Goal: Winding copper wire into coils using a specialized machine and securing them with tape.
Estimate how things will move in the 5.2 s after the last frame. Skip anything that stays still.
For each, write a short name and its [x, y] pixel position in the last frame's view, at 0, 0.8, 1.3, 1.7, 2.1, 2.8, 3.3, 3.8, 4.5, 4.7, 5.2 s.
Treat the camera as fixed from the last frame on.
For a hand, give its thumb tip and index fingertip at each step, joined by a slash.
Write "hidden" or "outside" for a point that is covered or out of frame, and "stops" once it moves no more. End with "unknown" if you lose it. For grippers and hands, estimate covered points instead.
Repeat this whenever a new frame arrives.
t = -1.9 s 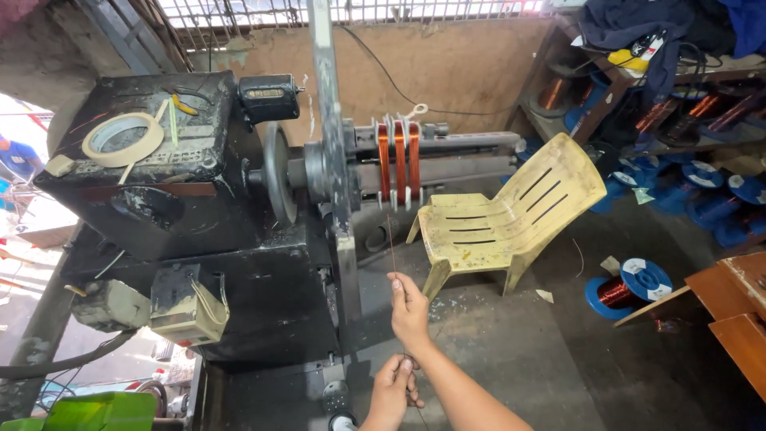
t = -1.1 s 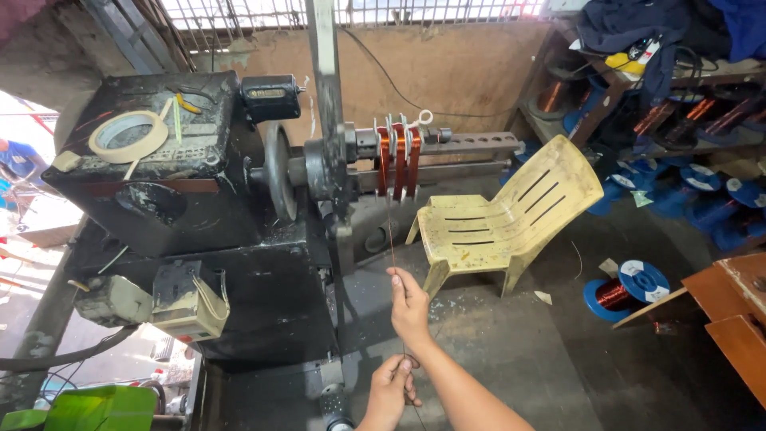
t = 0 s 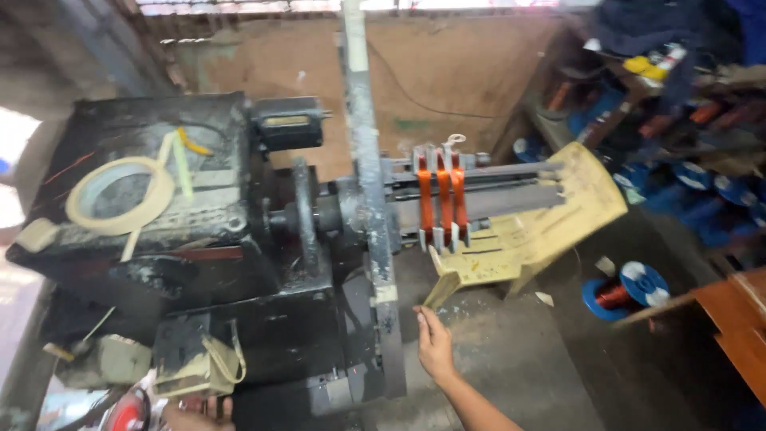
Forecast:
roll of masking tape: [121, 195] [121, 195] [121, 195] [121, 195] [121, 195] [121, 195] [165, 116] [182, 139] stops
strand of copper wire: [423, 296] [416, 290] [428, 299] [438, 269] hidden hidden hidden hidden hidden hidden hidden
left hand: [170, 394]/[188, 393] [428, 241]/[417, 224] [433, 198]/[425, 204] [433, 198]/[426, 201] [444, 201]/[437, 203] [449, 217]/[441, 203] [425, 245]/[412, 217] [59, 229]/[57, 216] [32, 213]/[27, 208] [24, 214]/[32, 211] [112, 206]/[97, 206]
right hand: [422, 320]/[415, 311] [426, 304]/[415, 303] [438, 316]/[429, 312] [443, 284]/[438, 271] [404, 213]/[400, 204] [201, 206]/[174, 184] [190, 149]/[182, 132] [206, 151]/[195, 126] [275, 159]/[267, 144] [283, 161]/[274, 147] [283, 165]/[272, 153]

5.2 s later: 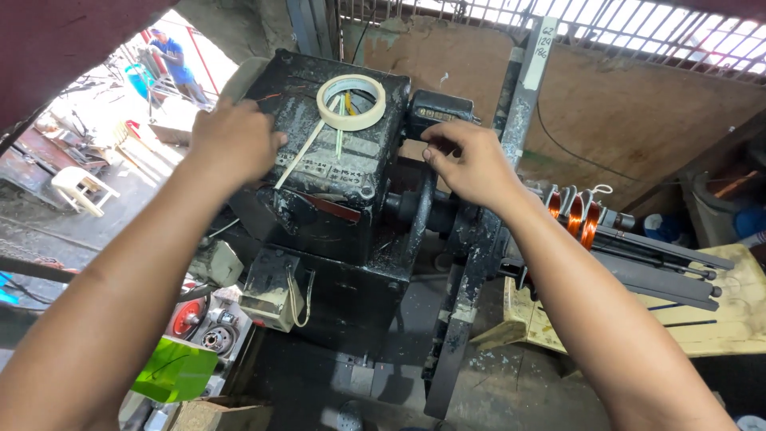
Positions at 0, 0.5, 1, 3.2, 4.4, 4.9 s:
left hand: [279, 138]/[267, 133] [274, 178]/[298, 159] [282, 166]/[285, 155] unknown
right hand: [427, 151]/[423, 137] [376, 173]/[369, 156] [296, 174]/[288, 150] [412, 198]/[414, 188] [409, 149]/[405, 122] [415, 71]/[403, 63]

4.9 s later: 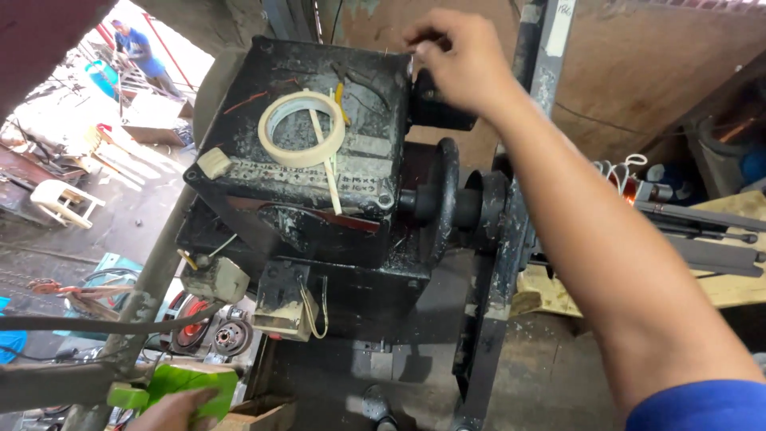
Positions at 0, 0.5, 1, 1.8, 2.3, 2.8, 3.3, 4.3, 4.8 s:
left hand: [221, 423]/[227, 388] [263, 287]/[282, 267] [352, 273]/[358, 258] [415, 194]/[417, 167] [579, 239]/[559, 217] [573, 233]/[564, 216] [573, 228]/[566, 211] [561, 233]/[566, 218] [570, 229]/[566, 223]
right hand: [417, 50]/[402, 42] [406, 86]/[378, 77] [412, 131]/[392, 128] [462, 150]/[448, 150] [620, 264]/[615, 249] [605, 247]/[594, 241] [598, 226]/[594, 225] [563, 208]/[588, 217] [586, 223]/[582, 217]

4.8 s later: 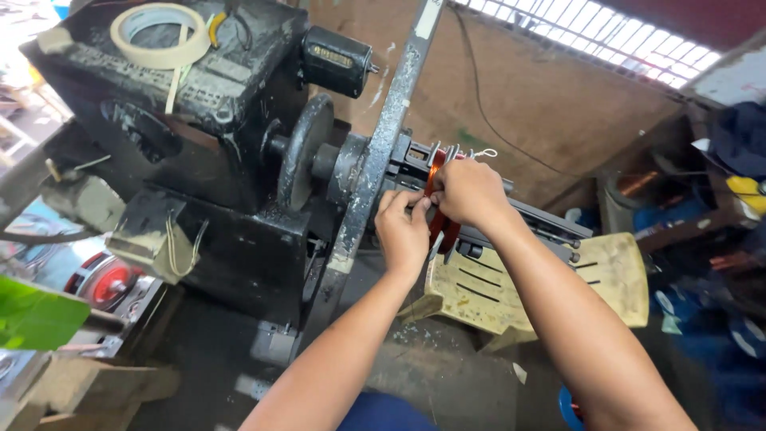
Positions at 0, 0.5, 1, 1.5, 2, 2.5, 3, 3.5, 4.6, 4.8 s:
yellow-handled cutting pliers: [227, 24] [227, 24] [227, 24] [227, 24] [227, 24] [227, 24] [227, 24] [208, 19] [214, 139] [210, 142]
left hand: [423, 200]/[420, 194] [429, 205]/[423, 201] [427, 203]/[417, 192] [428, 199]/[426, 183] [430, 199]/[430, 185] [428, 203]/[420, 192] [430, 203]/[416, 188] [350, 266]/[355, 261] [243, 228]/[253, 208] [196, 178]/[208, 170]
right hand: [437, 197]/[438, 192] [443, 187]/[445, 191] [423, 173]/[424, 173] [449, 179]/[450, 171] [439, 191]/[442, 189] [422, 189]/[417, 154] [380, 137]/[373, 117] [195, 10]/[230, 13] [238, 94]/[241, 93] [254, 121]/[255, 116]

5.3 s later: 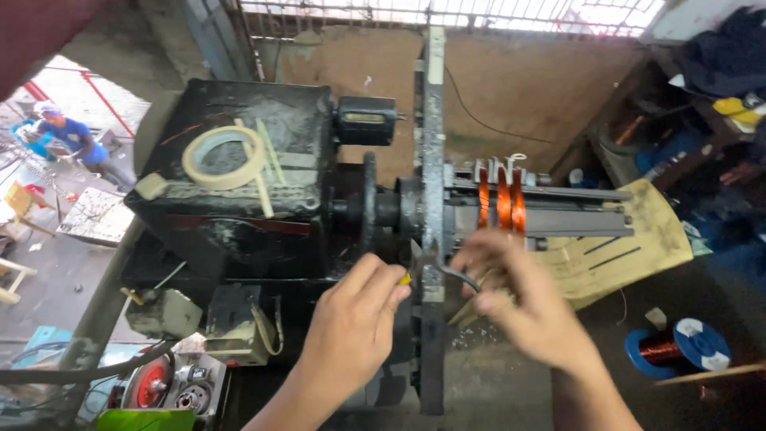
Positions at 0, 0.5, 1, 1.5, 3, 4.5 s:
yellow-handled cutting pliers: [429, 266] [566, 313] [524, 308] [511, 305] [612, 286] [548, 317]
strand of copper wire: [567, 281] [567, 281] [518, 301] [515, 298] [596, 334] [622, 330]
left hand: [407, 288]/[409, 281] [497, 302]/[481, 284] [480, 315]/[490, 314] [484, 316]/[494, 315] [530, 343]/[548, 299] [533, 325]/[558, 282]
right hand: [477, 294]/[461, 262] [584, 314]/[559, 328] [527, 313]/[535, 319] [511, 308]/[533, 313] [596, 289]/[583, 291] [562, 330]/[575, 337]

